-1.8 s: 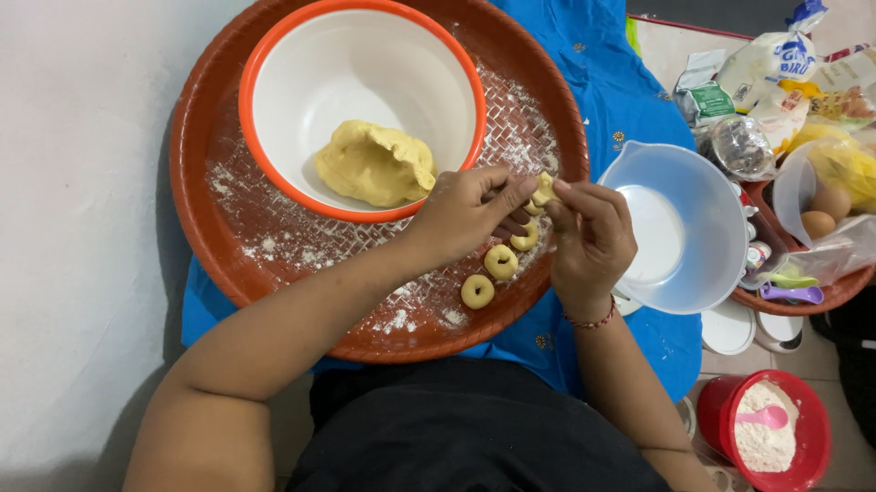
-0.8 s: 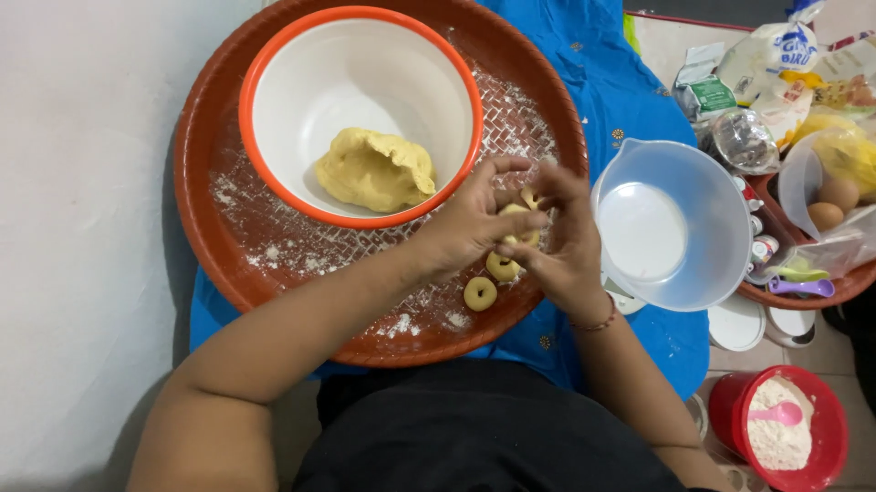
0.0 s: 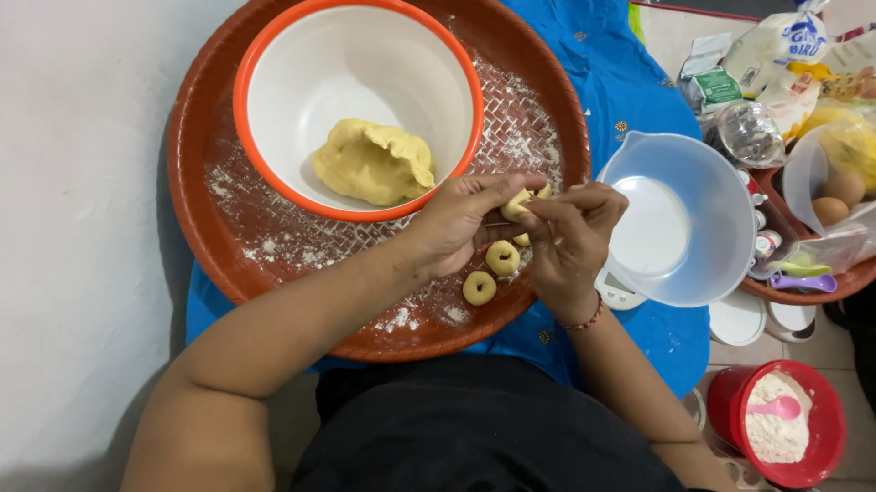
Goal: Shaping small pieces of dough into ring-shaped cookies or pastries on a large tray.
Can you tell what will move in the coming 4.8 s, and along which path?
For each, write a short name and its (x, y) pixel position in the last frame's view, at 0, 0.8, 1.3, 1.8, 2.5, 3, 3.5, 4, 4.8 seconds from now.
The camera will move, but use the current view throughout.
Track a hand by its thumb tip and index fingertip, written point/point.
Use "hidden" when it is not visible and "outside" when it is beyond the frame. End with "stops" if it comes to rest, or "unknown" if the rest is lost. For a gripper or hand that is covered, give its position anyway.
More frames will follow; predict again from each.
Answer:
small yellow dough piece: (516, 205) (533, 191) (515, 219) (532, 201) (537, 221) (519, 214) (535, 204) (518, 213) (523, 206)
left hand: (517, 178)/(537, 178) (520, 182)/(542, 182) (528, 225)/(533, 155) (523, 181)/(543, 176) (535, 206)/(527, 159) (524, 193)/(543, 191) (536, 209)/(546, 185) (525, 195)/(539, 186) (521, 181)/(537, 186)
right hand: (521, 210)/(526, 204) (522, 212)/(557, 165) (498, 238)/(532, 182) (518, 219)/(550, 169) (519, 230)/(534, 203) (528, 213)/(533, 207) (546, 214)/(545, 206) (525, 216)/(537, 207) (535, 207)/(540, 191)

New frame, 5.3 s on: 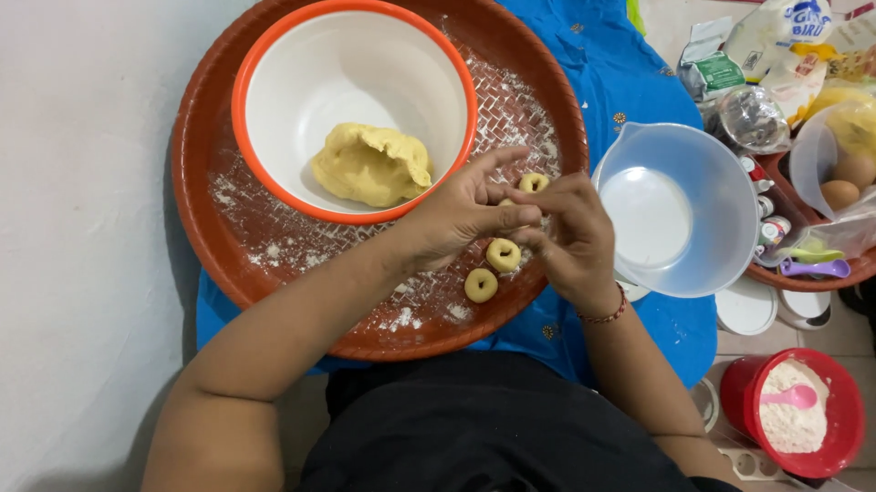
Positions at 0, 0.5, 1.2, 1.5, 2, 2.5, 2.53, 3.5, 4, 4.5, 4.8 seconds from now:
small yellow dough piece: (509, 208) (524, 199) (533, 200) (527, 186) (509, 198) (528, 191) (525, 194) (526, 194) (511, 205) (533, 192) (526, 209)
left hand: (529, 214)/(525, 151) (519, 187)/(533, 184) (532, 212)/(546, 177) (516, 179)/(534, 176) (525, 211)/(518, 152) (520, 184)/(536, 171) (520, 184)/(536, 173) (516, 179)/(535, 181) (525, 207)/(526, 159) (526, 191)/(543, 186) (519, 185)/(539, 195)
right hand: (513, 229)/(521, 193) (530, 202)/(535, 188) (539, 210)/(540, 194) (533, 198)/(536, 174) (513, 222)/(522, 181) (532, 202)/(546, 169) (534, 200)/(541, 178) (535, 198)/(545, 162) (506, 225)/(519, 184) (544, 204)/(541, 168) (541, 199)/(534, 195)

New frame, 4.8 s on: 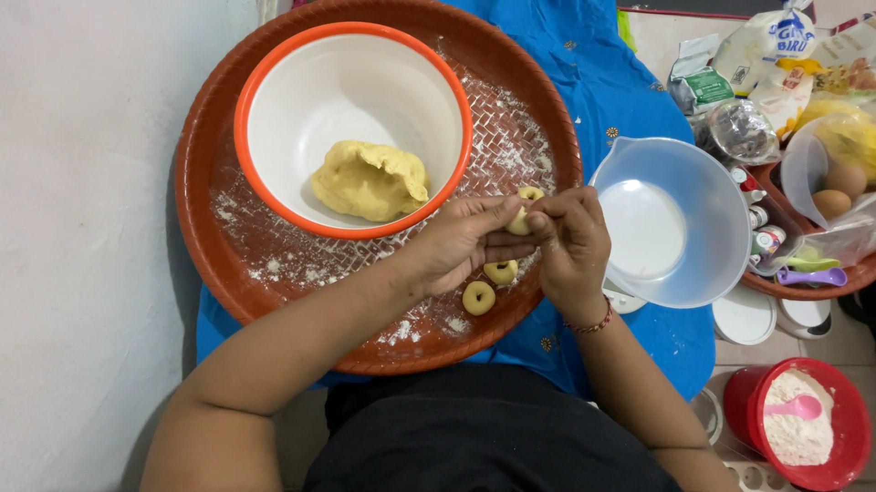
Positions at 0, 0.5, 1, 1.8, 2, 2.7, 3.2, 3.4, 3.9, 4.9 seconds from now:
small yellow dough piece: (520, 221) (504, 211) (517, 210) hidden hidden (482, 187) (515, 229) (476, 247) (493, 256) hidden
left hand: (513, 199)/(533, 208) (519, 213)/(515, 183) (509, 195)/(528, 198) (527, 280)/(523, 239) (521, 275)/(515, 259) (465, 145)/(516, 165) (450, 145)/(533, 166) (435, 148)/(529, 158) (452, 168)/(538, 167) (475, 181)/(557, 200)
right hand: (533, 212)/(527, 209) (509, 231)/(513, 194) (525, 212)/(529, 184) (497, 243)/(525, 228) (498, 244)/(521, 233) (528, 218)/(538, 204) (510, 237)/(523, 219) (474, 265)/(474, 226) (477, 269)/(482, 198) (481, 271)/(481, 201)

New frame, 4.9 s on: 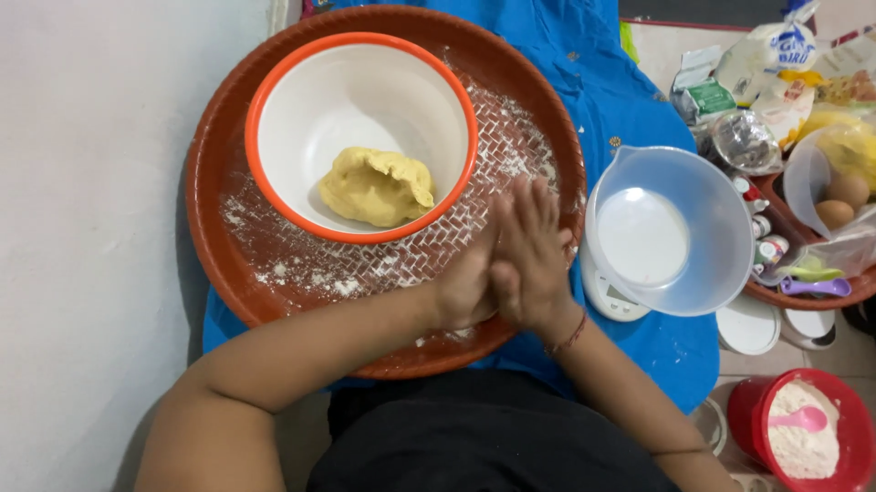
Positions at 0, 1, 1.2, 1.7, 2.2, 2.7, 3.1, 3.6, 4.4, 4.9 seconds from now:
left hand: (481, 183)/(560, 204) (520, 274)/(517, 222) (459, 182)/(540, 184) (471, 191)/(548, 195) (452, 170)/(538, 171) (461, 166)/(549, 179) (469, 183)/(544, 195) (458, 177)/(547, 193) (474, 199)/(528, 191) (394, 142)/(517, 146)
right hand: (485, 272)/(486, 202) (454, 324)/(455, 248) (443, 327)/(436, 261) (453, 302)/(452, 248) (455, 296)/(459, 246) (465, 283)/(467, 222) (433, 306)/(427, 253) (437, 301)/(427, 254) (490, 268)/(468, 188) (501, 277)/(496, 207)

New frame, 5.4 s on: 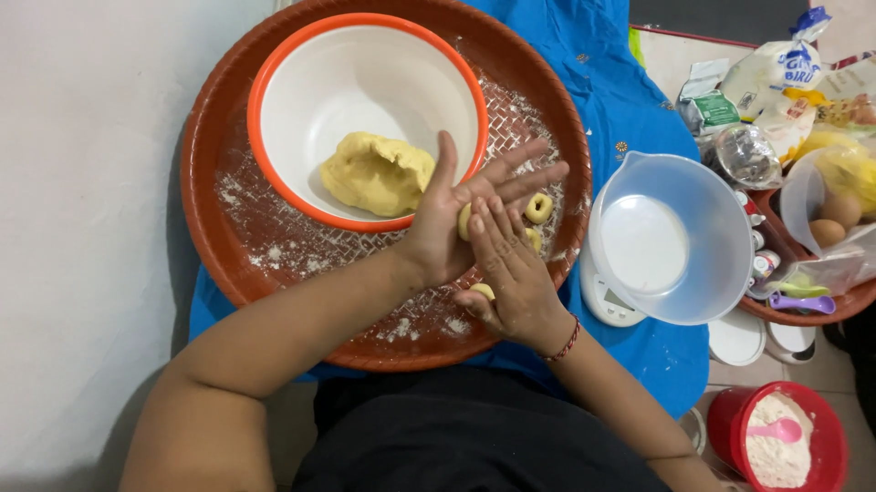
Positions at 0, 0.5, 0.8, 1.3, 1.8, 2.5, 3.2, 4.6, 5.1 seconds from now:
small yellow dough piece: (468, 221) (473, 219) (475, 222) (478, 225) (475, 223) (479, 242) hidden (472, 219) (471, 221)
left hand: (438, 136)/(543, 141) (436, 134)/(539, 144) (436, 132)/(540, 143) (439, 134)/(544, 148) (433, 133)/(537, 144) (449, 142)/(540, 147) (438, 136)/(537, 143) (429, 120)/(542, 118) (430, 142)/(536, 134)
right hand: (452, 295)/(470, 219) (509, 260)/(529, 215) (519, 260)/(549, 215) (550, 225)/(531, 220) (542, 245)/(547, 219) (481, 260)/(481, 229) (452, 309)/(448, 242) (548, 273)/(529, 188) (457, 334)/(462, 229)

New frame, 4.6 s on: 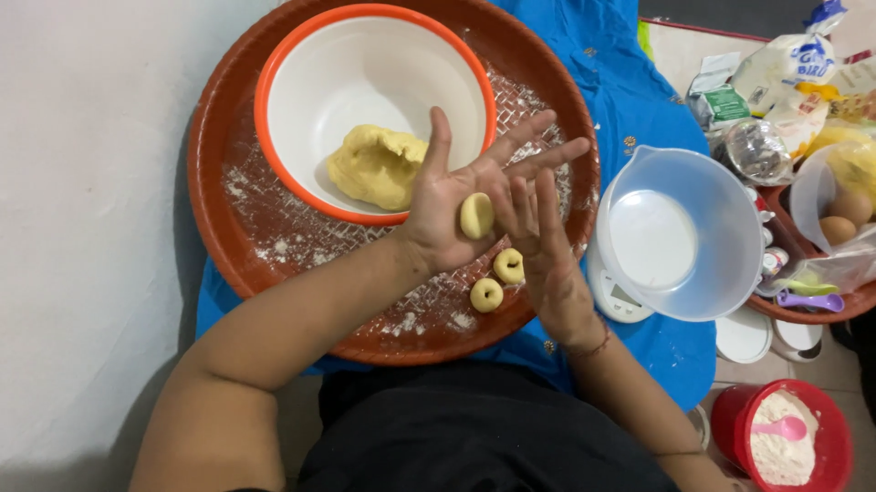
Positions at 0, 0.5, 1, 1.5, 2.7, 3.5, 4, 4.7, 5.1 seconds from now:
small yellow dough piece: (476, 215) (475, 217) (462, 218) (467, 212) (482, 225) (547, 202) (544, 193) (549, 196) (547, 204)
left hand: (434, 113)/(548, 113) (436, 136)/(543, 129) (431, 124)/(534, 125) (424, 117)/(528, 117) (446, 128)/(543, 124) (550, 225)/(548, 197) (547, 204)/(544, 191) (547, 206)/(545, 193) (543, 218)/(544, 200)
right hand: (554, 270)/(536, 183) (461, 331)/(466, 224) (445, 320)/(463, 218) (506, 304)/(511, 203) (525, 248)/(526, 204) (553, 208)/(578, 178) (557, 200)/(554, 193) (548, 211)/(554, 205) (543, 215)/(548, 213)

